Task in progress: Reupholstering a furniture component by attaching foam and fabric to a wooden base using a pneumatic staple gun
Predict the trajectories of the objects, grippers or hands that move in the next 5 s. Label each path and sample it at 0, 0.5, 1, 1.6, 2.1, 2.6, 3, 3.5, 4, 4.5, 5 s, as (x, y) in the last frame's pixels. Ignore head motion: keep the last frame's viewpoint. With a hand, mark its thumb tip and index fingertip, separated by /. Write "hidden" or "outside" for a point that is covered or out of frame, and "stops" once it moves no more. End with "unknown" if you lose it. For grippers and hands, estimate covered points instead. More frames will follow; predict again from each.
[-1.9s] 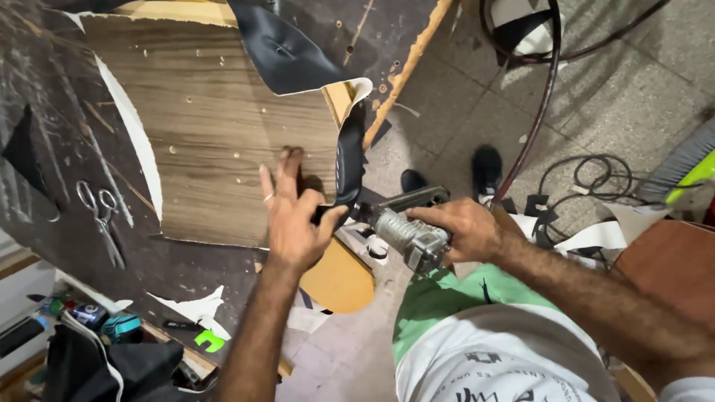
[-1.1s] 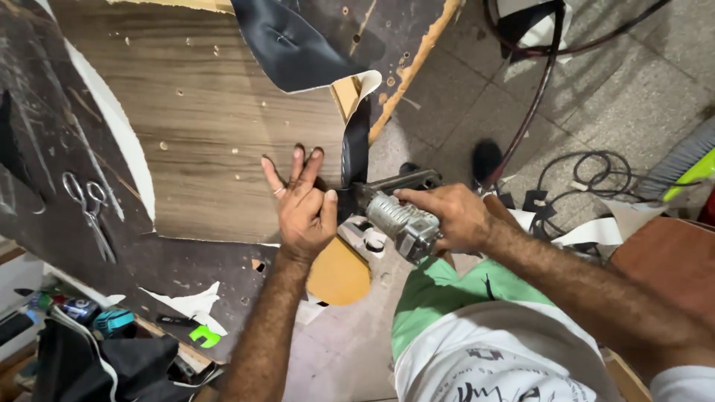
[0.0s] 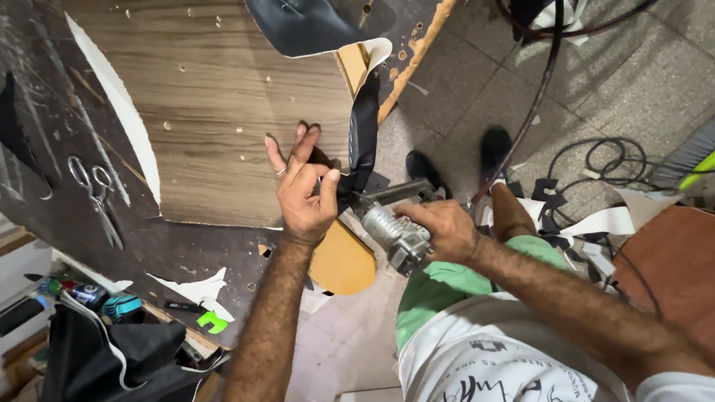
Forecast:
silver pneumatic staple gun: (404, 223) (395, 231) (443, 237) (417, 215) (406, 221) (441, 219) (459, 201) outside outside outside outside
curved wooden chair panel with foam: (226, 109) (227, 108) (223, 120) (214, 116) (213, 112) (209, 122) (195, 130) (166, 139) (204, 135) (210, 146) (222, 131)
black vinyl cover with white backing: (363, 121) (363, 123) (346, 115) (341, 112) (339, 112) (334, 125) (333, 127) (304, 128) (370, 102) (326, 94) (328, 105)
left hand: (337, 168)/(330, 181) (338, 173)/(329, 185) (316, 224)/(303, 218) (364, 186)/(356, 186) (344, 181)/(348, 179) (351, 182)/(347, 184) (343, 182)/(340, 191) (285, 162)/(271, 146) (304, 120)/(245, 104) (288, 137)/(237, 115) (351, 156)/(297, 116)
right hand: (398, 242)/(395, 213) (394, 251)/(390, 217) (439, 258)/(432, 226) (422, 242)/(410, 201) (403, 240)/(396, 204) (440, 235)/(428, 203) (440, 208)/(435, 161) (370, 152)/(383, 115) (398, 170)/(415, 174) (360, 152)/(387, 149) outside

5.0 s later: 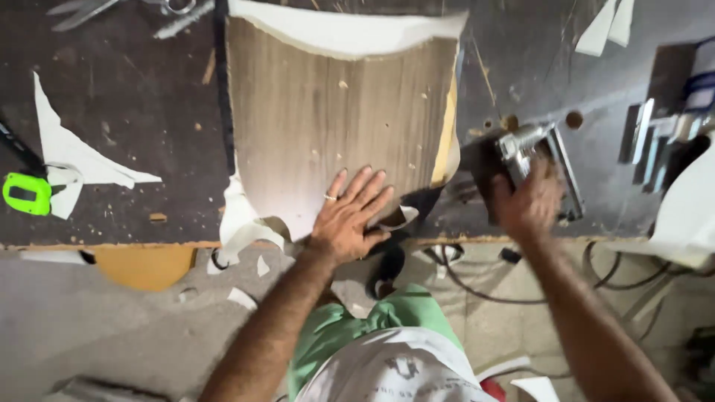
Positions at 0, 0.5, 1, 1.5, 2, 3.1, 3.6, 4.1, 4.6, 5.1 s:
silver pneumatic staple gun: (536, 168) (433, 297) (400, 285) (395, 289) (389, 283) (369, 292) (342, 294) (403, 308) (390, 302) (381, 295)
curved wooden chair panel with foam: (341, 132) (344, 136) (344, 139) (346, 141) (351, 141) (353, 147) (353, 150) (358, 141) (339, 144) (342, 144)
black vinyl cover with white backing: (416, 208) (412, 210) (409, 212) (409, 215) (407, 213) (411, 218) (409, 219) (407, 216) (375, 231) (378, 231)
left hand: (390, 239)/(392, 189) (387, 230)/(391, 189) (385, 225)/(389, 188) (382, 225)/(388, 192) (374, 250)/(363, 244) (383, 246)/(372, 240) (382, 246)/(371, 240) (393, 236)/(393, 207) (364, 218)/(349, 226) (364, 215)/(347, 227)
right hand: (473, 188)/(490, 169) (419, 305)/(425, 297) (387, 290)/(388, 288) (384, 297)/(385, 298) (377, 293)/(381, 295) (358, 308)/(370, 292) (336, 306)/(352, 286) (398, 326)/(411, 296) (384, 322)/(392, 288) (376, 304)/(386, 279)

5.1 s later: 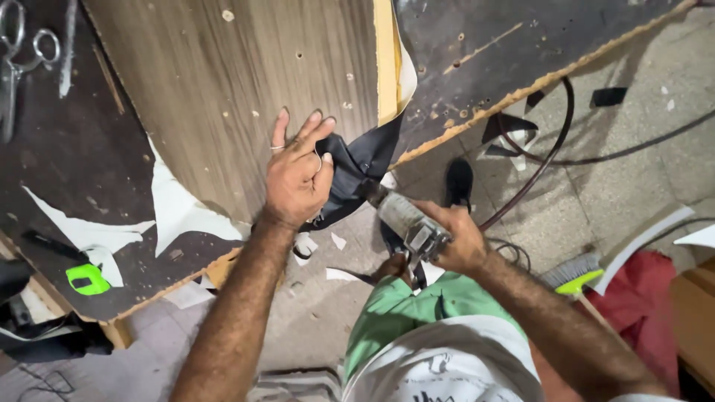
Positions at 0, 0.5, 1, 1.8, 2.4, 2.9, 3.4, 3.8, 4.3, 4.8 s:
silver pneumatic staple gun: (413, 228) (388, 242) (463, 238) outside stops
curved wooden chair panel with foam: (251, 87) (248, 90) (249, 94) (243, 82) (280, 80) (273, 88) (291, 83) (284, 97) (259, 89) (277, 87)
black vinyl cover with white backing: (360, 162) (357, 165) (357, 178) (400, 113) (410, 162) (416, 145) (404, 147) (403, 151) (417, 150) (425, 148)
left hand: (331, 153)/(322, 176) (330, 154)/(320, 179) (321, 176)/(312, 196) (353, 84)/(288, 47) (405, 160)/(362, 84) (413, 142)/(376, 88) (411, 146)/(380, 90) (409, 148)/(374, 90) (393, 145)/(374, 73) (403, 158)/(386, 80)
right hand: (409, 240)/(409, 208) (387, 263)/(390, 231) (453, 258)/(464, 228) (375, 143)/(396, 154) (388, 179)/(390, 181) (399, 160)/(394, 178) (394, 168)/(390, 185) (389, 168)/(389, 165) (396, 167)/(401, 155) (427, 141)/(388, 146)

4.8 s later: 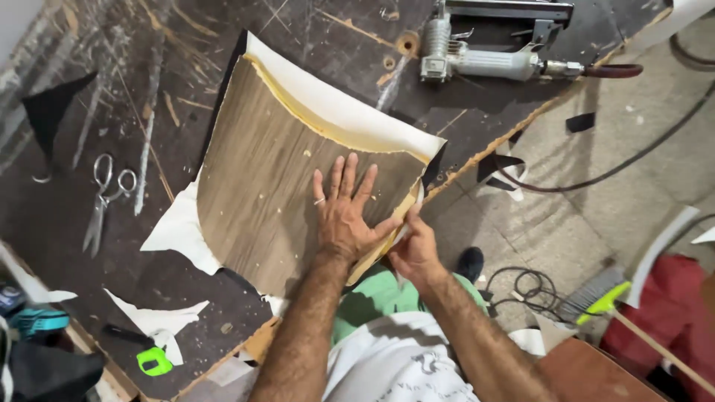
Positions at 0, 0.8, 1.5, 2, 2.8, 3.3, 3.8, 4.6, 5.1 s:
silver pneumatic staple gun: (494, 47) (494, 47) (494, 47) (497, 48) (451, 228) (444, 237) (495, 218) (514, 12) (514, 12)
curved wooden chair panel with foam: (296, 184) (305, 173) (282, 177) (287, 189) (305, 183) (303, 189) (304, 187) (295, 170) (295, 168)
black vinyl cover with white backing: (416, 203) (419, 211) (424, 194) (413, 200) (422, 187) (420, 194) (415, 204) (402, 198) (404, 200)
left hand: (397, 216)/(373, 164) (405, 212)/(384, 166) (391, 211)/(387, 174) (405, 218)/(397, 178) (404, 215)/(396, 176) (399, 220)/(395, 177) (392, 230)/(394, 177) (377, 184)/(351, 153) (373, 186)/(354, 157)
right hand: (415, 197)/(386, 206) (404, 214)/(407, 232) (406, 208)/(412, 222) (488, 96)/(475, 39) (442, 245)/(442, 240) (436, 256)/(435, 248) (481, 240)/(479, 233) (391, 231)/(410, 231) (383, 226)/(399, 238)

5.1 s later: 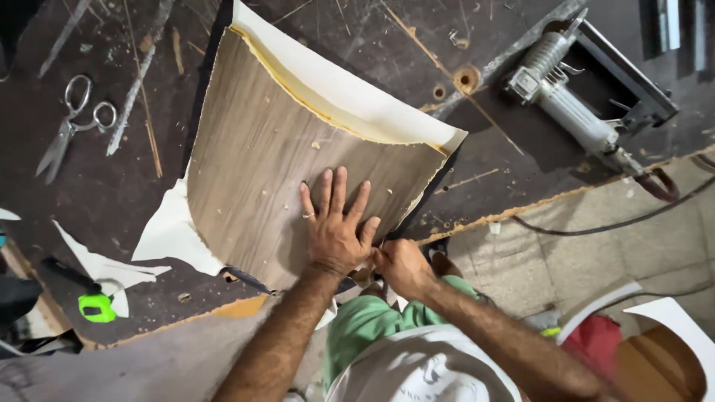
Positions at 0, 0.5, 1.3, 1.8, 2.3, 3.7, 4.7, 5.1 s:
silver pneumatic staple gun: (587, 98) (587, 98) (415, 300) (394, 283) (380, 298) (367, 306) (339, 324) (323, 323)
black vinyl cover with white backing: (400, 229) (411, 225) (394, 250) (391, 243) (379, 255) (386, 253) (358, 269) (350, 274)
left hand: (377, 217)/(368, 182) (378, 246)/(377, 208) (360, 267)/(363, 224) (355, 263)/(359, 223) (343, 263)/(357, 225) (341, 276)/(329, 279) (329, 260)/(318, 268) (325, 259)/(315, 268)
right hand: (371, 249)/(383, 265) (399, 242)/(408, 239) (408, 312)/(412, 305) (385, 293)/(390, 291) (371, 303)/(381, 299) (356, 314)/(365, 295) (333, 323)/(340, 307) (319, 319)/(329, 306)

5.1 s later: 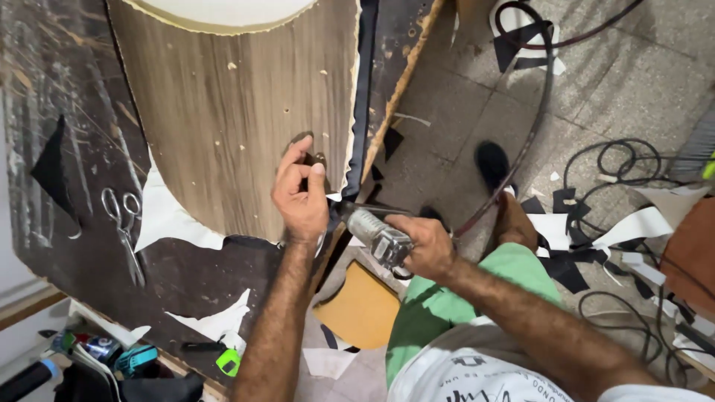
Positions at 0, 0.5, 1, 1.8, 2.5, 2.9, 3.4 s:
silver pneumatic staple gun: (382, 237) (457, 227) (474, 85) outside outside outside outside
black vinyl cover with white backing: (355, 162) (356, 154) (361, 77) stops
left hand: (318, 164)/(321, 182) (320, 162)/(321, 179) (365, 144)/(388, 146) outside outside outside outside
right hand: (385, 242)/(385, 224) (455, 235)/(465, 242) (491, 71)/(471, 81) outside outside outside outside

